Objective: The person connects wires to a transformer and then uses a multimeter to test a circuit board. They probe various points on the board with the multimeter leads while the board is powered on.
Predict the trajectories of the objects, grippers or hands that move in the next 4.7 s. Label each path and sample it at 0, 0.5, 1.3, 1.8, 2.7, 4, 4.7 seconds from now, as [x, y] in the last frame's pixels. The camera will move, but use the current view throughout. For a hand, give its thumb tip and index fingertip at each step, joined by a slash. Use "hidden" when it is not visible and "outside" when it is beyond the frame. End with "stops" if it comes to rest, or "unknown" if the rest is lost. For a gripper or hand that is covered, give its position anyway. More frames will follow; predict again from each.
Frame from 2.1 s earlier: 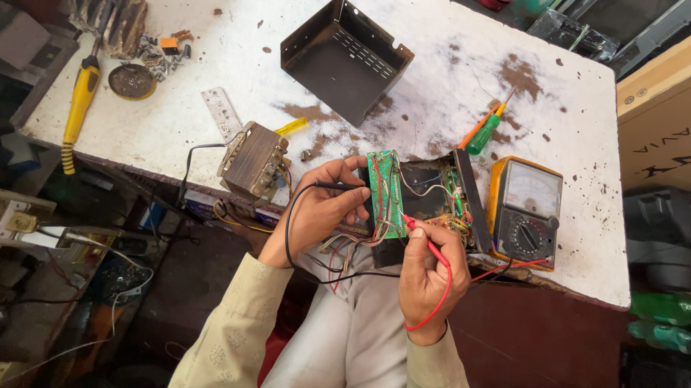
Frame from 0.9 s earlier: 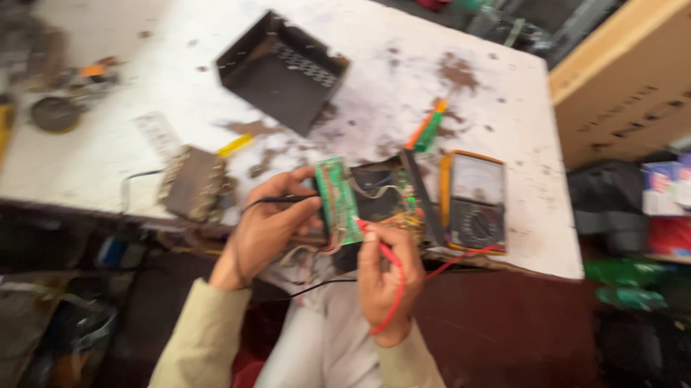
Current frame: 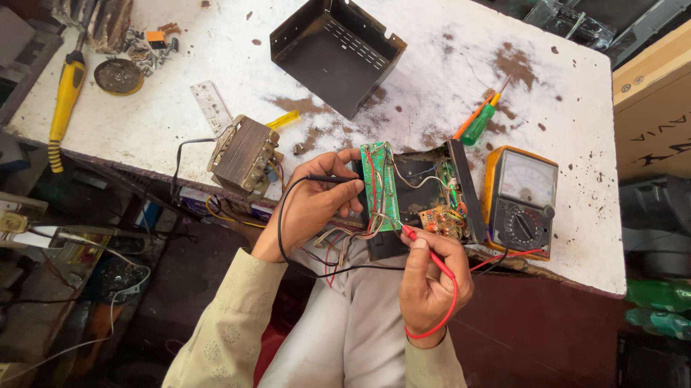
red multimeter probe: [425, 248] [424, 248] [425, 245] [424, 244] [422, 241] [422, 237] [419, 235]
right hand: [420, 239]/[420, 233] [418, 239]/[418, 235] [419, 237]/[418, 233] [419, 236]/[418, 232] [417, 234]/[416, 230] [416, 227]/[415, 223] [415, 225]/[415, 220]

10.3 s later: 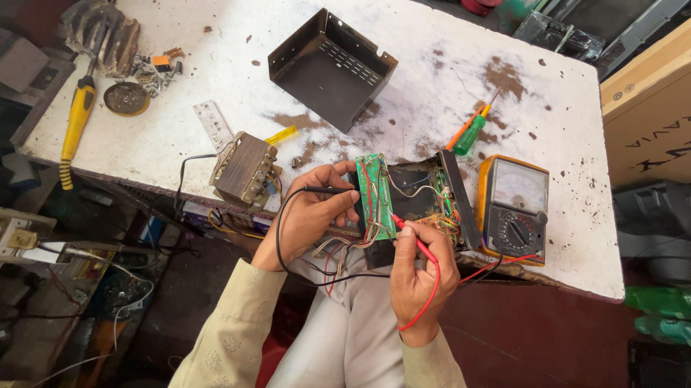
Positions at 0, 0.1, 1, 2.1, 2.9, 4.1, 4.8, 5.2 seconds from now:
red multimeter probe: [413, 237] [415, 237] [411, 240] [436, 271] [398, 269] [414, 275] [409, 206] [396, 196]
left hand: [355, 196]/[350, 194] [356, 195]/[350, 194] [356, 196]/[351, 195] [356, 194]/[353, 193] [353, 195]/[350, 192] [351, 195]/[348, 194] [361, 194]/[360, 184] [364, 194]/[366, 180]
right hand: [409, 229]/[411, 225] [409, 229]/[411, 225] [405, 232]/[409, 228] [431, 264]/[433, 252] [388, 261]/[395, 252] [409, 274]/[414, 261] [403, 205]/[410, 193] [389, 190]/[394, 180]

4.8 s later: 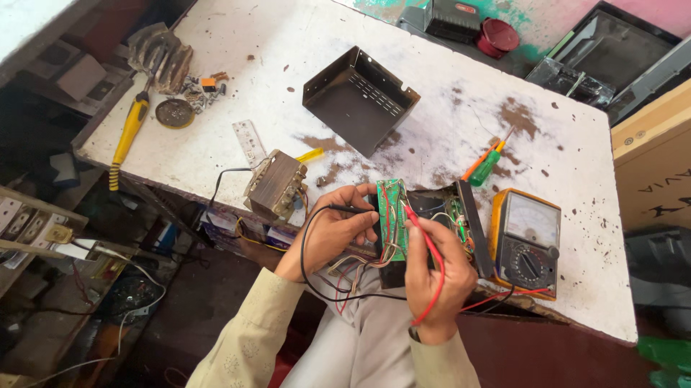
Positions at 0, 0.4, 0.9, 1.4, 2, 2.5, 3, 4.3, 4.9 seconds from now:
red multimeter probe: [422, 232] [410, 221] [406, 219] [404, 220] [400, 217] [395, 218] [384, 216] [390, 219] [389, 219]
black multimeter probe: [349, 209] [353, 212] [351, 213] [351, 213] [353, 213] [348, 214] [331, 213] stops
left hand: [375, 216]/[375, 207] [378, 217]/[380, 204] [377, 219]/[380, 206] [376, 219]/[373, 217] [377, 218]/[380, 205] [372, 219]/[376, 205] [358, 222]/[355, 219] stops
right hand: [416, 230]/[424, 219] [404, 215]/[409, 205] [401, 215]/[406, 205] [397, 216]/[404, 206] [396, 216]/[400, 207] [386, 214]/[393, 208] [376, 215]/[383, 207] stops

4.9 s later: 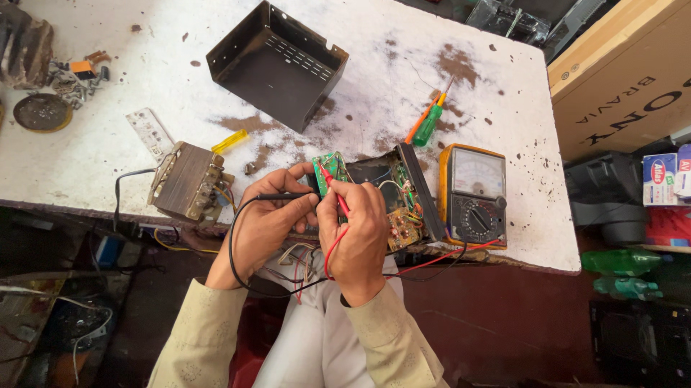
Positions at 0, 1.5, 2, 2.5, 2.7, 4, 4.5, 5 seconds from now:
red multimeter probe: [338, 195] [395, 274] [392, 269] [392, 269] [391, 268] [391, 267] [396, 265] [412, 265]
right hand: [328, 192]/[335, 183] [383, 256]/[394, 255] [380, 248]/[391, 250] [382, 248]/[390, 251] [381, 248]/[391, 251] [380, 249]/[390, 249] [385, 247]/[395, 248] [399, 244]/[408, 249]

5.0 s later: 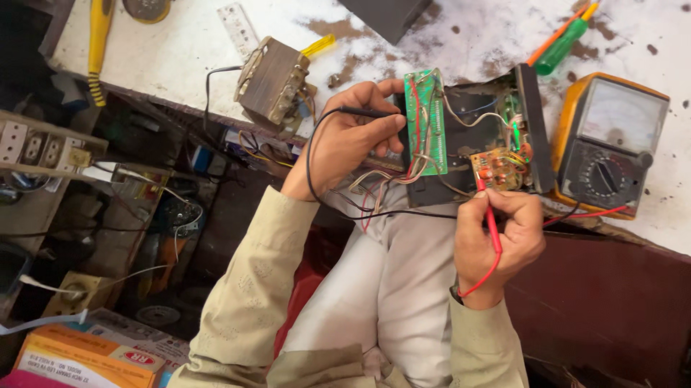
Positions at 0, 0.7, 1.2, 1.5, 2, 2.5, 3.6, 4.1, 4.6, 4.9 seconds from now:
red multimeter probe: [490, 218] [474, 218] [463, 218] [464, 217] [481, 233] [485, 238] [474, 245] [507, 230] [505, 186] [506, 174]
black multimeter probe: [367, 112] [350, 115] [342, 116] [345, 117] [349, 117] [345, 117] [340, 118] [345, 118] [351, 118] [354, 118]
left hand: [401, 120]/[395, 119] [386, 124]/[383, 119] [376, 126]/[370, 125] [379, 126]/[374, 125] [383, 125]/[380, 123] [379, 126]/[376, 124] [374, 126]/[368, 125] [380, 127]/[374, 127] [384, 126]/[381, 125] [386, 127]/[381, 124]
right hand: [480, 193]/[489, 200] [466, 195]/[478, 198] [455, 195]/[467, 198] [456, 194]/[468, 198] [473, 212]/[484, 208] [476, 221]/[489, 217] [467, 223]/[480, 227] [491, 210]/[502, 196] [489, 175]/[487, 169] [490, 161]/[485, 161]

